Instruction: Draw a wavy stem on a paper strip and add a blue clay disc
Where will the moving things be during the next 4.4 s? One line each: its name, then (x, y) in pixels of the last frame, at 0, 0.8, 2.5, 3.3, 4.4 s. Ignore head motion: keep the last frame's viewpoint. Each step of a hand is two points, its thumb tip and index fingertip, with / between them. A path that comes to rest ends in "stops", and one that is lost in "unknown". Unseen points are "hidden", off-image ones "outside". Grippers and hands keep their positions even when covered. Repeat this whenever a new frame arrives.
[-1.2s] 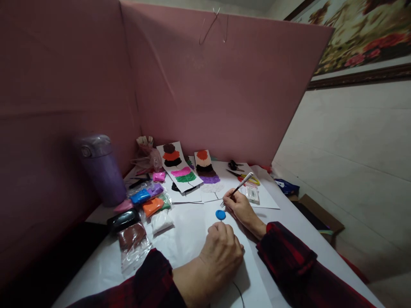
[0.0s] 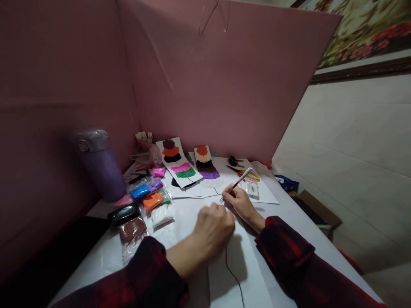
paper strip with pink and green clay tree: (178, 163) (171, 152) (160, 135) (184, 153) hidden
left hand: (227, 215)/(222, 219) (167, 166)/(171, 166) (154, 156)/(157, 149) (173, 164)/(177, 157) unknown

